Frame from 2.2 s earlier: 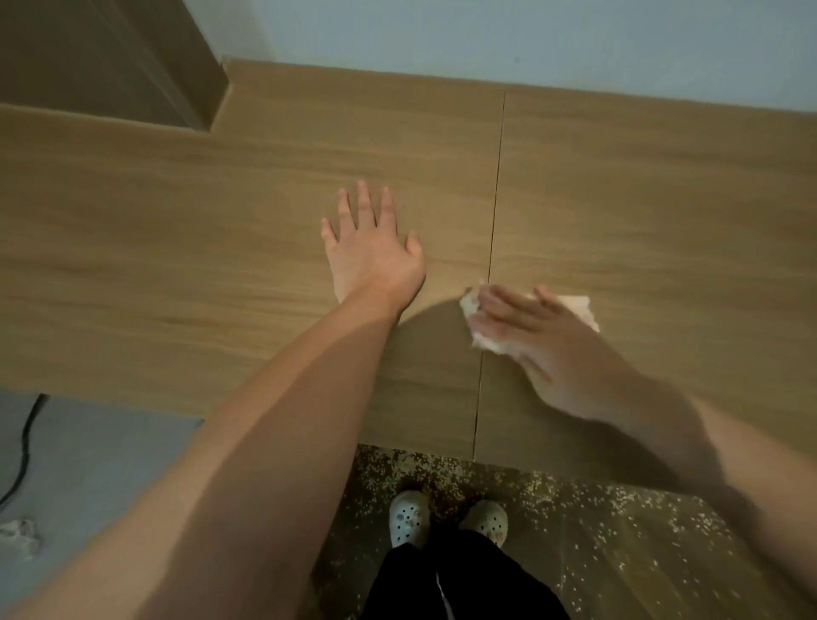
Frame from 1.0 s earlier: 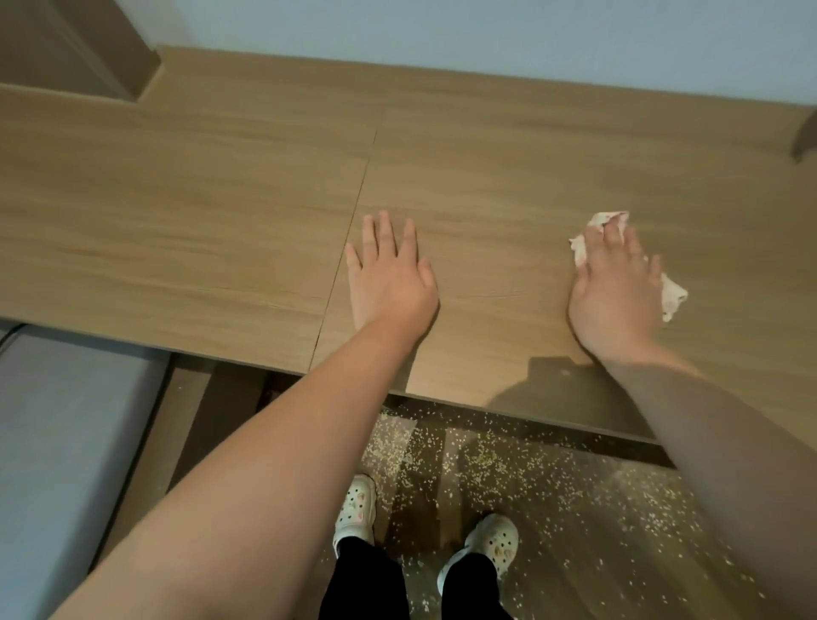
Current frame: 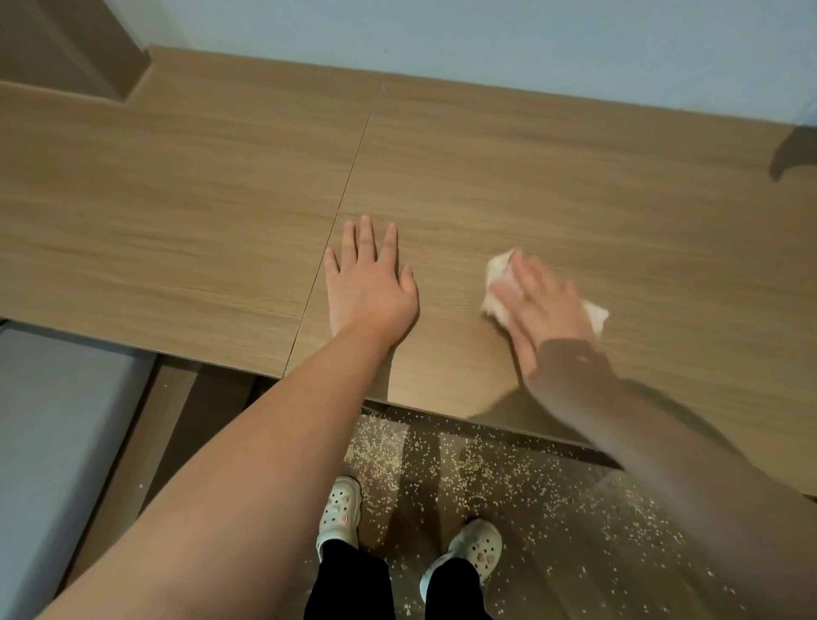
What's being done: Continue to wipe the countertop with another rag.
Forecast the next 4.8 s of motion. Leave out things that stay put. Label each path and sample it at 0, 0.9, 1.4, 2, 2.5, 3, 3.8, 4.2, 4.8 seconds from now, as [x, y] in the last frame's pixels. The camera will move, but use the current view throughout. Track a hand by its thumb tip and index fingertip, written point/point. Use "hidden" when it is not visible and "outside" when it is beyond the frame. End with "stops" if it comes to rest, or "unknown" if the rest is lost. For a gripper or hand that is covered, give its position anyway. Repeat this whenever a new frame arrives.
white and pink patterned rag: [536, 299] [570, 152] [529, 201] [535, 269] [596, 294] [656, 267] [551, 251] [530, 199] [435, 151]
right hand: [514, 317]/[491, 268] [572, 181]/[578, 126] [516, 220]/[489, 187] [503, 289]/[496, 242] [559, 304]/[560, 248] [628, 246]/[631, 207] [506, 325]/[519, 296] [491, 206]/[499, 174] [405, 167]/[402, 137]

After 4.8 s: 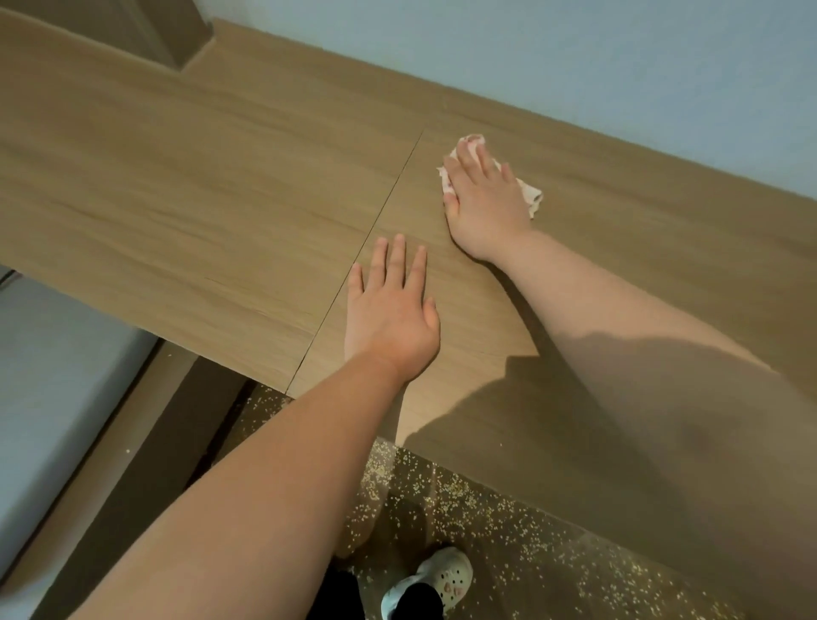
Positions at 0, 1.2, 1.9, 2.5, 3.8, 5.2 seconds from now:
white and pink patterned rag: [485, 179] [558, 355] [692, 348] [788, 378] [690, 389] outside
left hand: [427, 290]/[417, 235] [423, 290]/[416, 240] [422, 286]/[417, 238] [569, 344]/[558, 290] [572, 352]/[558, 299] [573, 352]/[559, 301]
right hand: [450, 190]/[452, 157] [522, 381]/[507, 326] [643, 342]/[653, 300] [728, 379]/[737, 338] [676, 354]/[687, 306] outside

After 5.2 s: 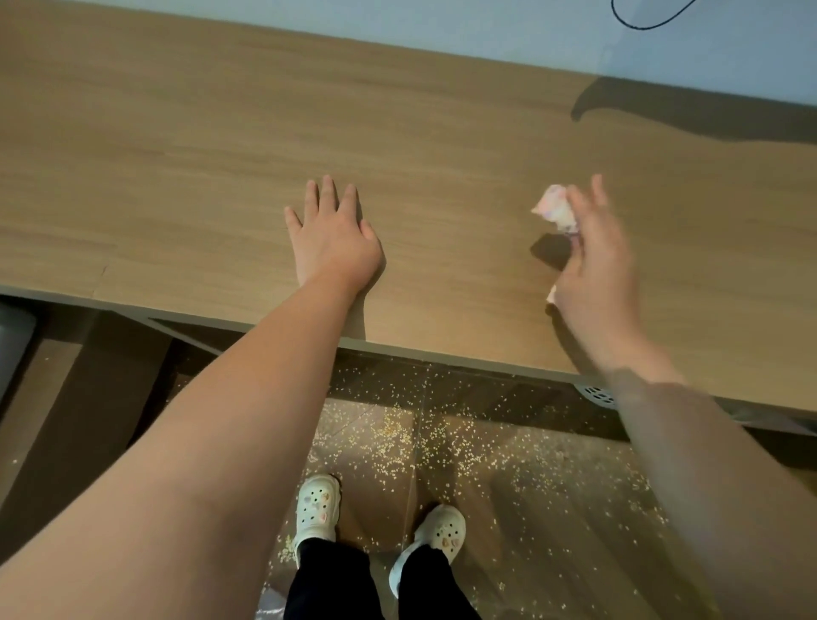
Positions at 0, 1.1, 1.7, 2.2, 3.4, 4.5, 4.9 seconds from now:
white and pink patterned rag: [562, 233] [512, 267] [476, 248] [499, 258] [510, 159] [453, 109] [460, 145]
left hand: [359, 216]/[345, 179] [360, 216]/[344, 179] [360, 216]/[345, 179] [360, 217]/[348, 177] [349, 148]/[328, 111] stops
right hand: [580, 252]/[577, 182] [470, 261]/[461, 222] [438, 255]/[416, 221] [458, 267]/[443, 226] [475, 152]/[481, 115] [424, 99]/[412, 78] [430, 145]/[418, 109]

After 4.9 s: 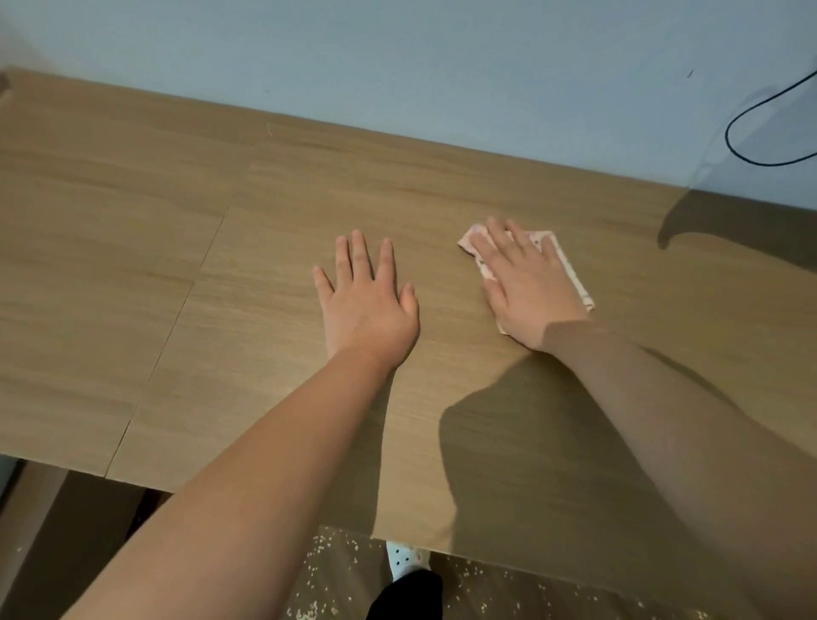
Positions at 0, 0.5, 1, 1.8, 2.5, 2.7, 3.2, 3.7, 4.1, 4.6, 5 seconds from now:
white and pink patterned rag: [529, 274] [525, 338] [639, 403] [708, 387] [697, 453] [756, 327] [632, 227] [745, 281] [763, 309] [782, 337] [686, 454]
left hand: [403, 279]/[380, 234] [403, 279]/[380, 236] [460, 293]/[447, 262] [567, 347]/[548, 294] stops
right hand: [493, 271]/[481, 228] [487, 355]/[463, 305] [593, 409]/[570, 358] [666, 390]/[641, 332] [649, 468]/[627, 407] [730, 309]/[719, 269] [601, 227]/[602, 189] [711, 267]/[732, 229] [720, 293]/[730, 251] [747, 315]/[753, 274] [648, 471]/[621, 405]

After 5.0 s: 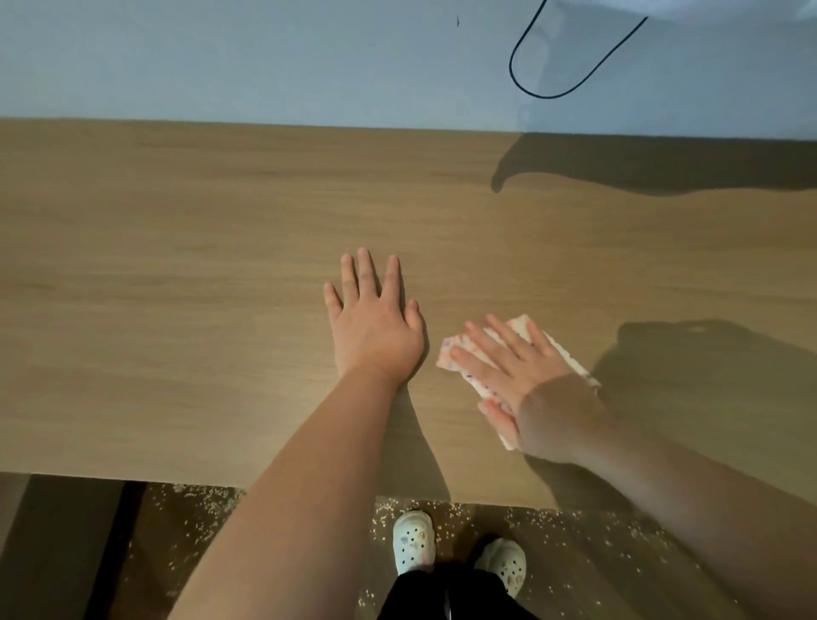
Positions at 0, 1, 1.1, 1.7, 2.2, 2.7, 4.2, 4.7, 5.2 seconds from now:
white and pink patterned rag: [514, 373] [696, 412] [709, 470] [736, 427] [631, 306] outside [762, 254] [677, 241] [660, 189]
left hand: [408, 297]/[388, 251] [571, 327]/[554, 277] [575, 331]/[556, 281] [577, 330]/[553, 281] [575, 331]/[552, 282] [578, 331]/[553, 283] [576, 331]/[550, 283] stops
right hand: [482, 394]/[461, 340] [648, 417]/[629, 360] [672, 495]/[629, 438] [688, 446]/[658, 391] [604, 317]/[577, 269] [805, 273]/[816, 234] [728, 254]/[713, 217] [642, 244]/[631, 202] [630, 189]/[614, 155]

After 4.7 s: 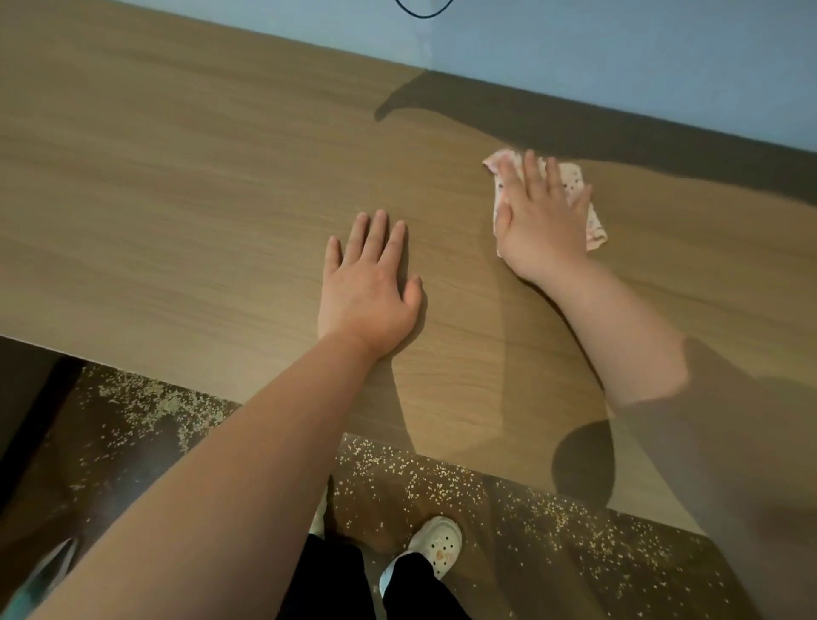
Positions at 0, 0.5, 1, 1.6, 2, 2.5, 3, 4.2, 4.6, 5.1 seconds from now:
white and pink patterned rag: [546, 205] [549, 151] [514, 330] [552, 321] [556, 315] [608, 291] [574, 356] [738, 390] [792, 314] [796, 392]
left hand: [413, 269]/[396, 213] [412, 270]/[395, 216] [412, 271]/[396, 215] [411, 268]/[395, 215] [412, 270]/[396, 215] [413, 270]/[396, 214] [409, 270]/[398, 217] [582, 312]/[563, 256] stops
right hand: [508, 200]/[510, 156] [514, 144]/[511, 107] [473, 347]/[459, 295] [513, 318]/[519, 266] [515, 321]/[526, 257] [574, 256]/[595, 222] [525, 347]/[517, 290] [678, 364]/[697, 312] [756, 286]/[790, 255] [743, 368]/[755, 317]

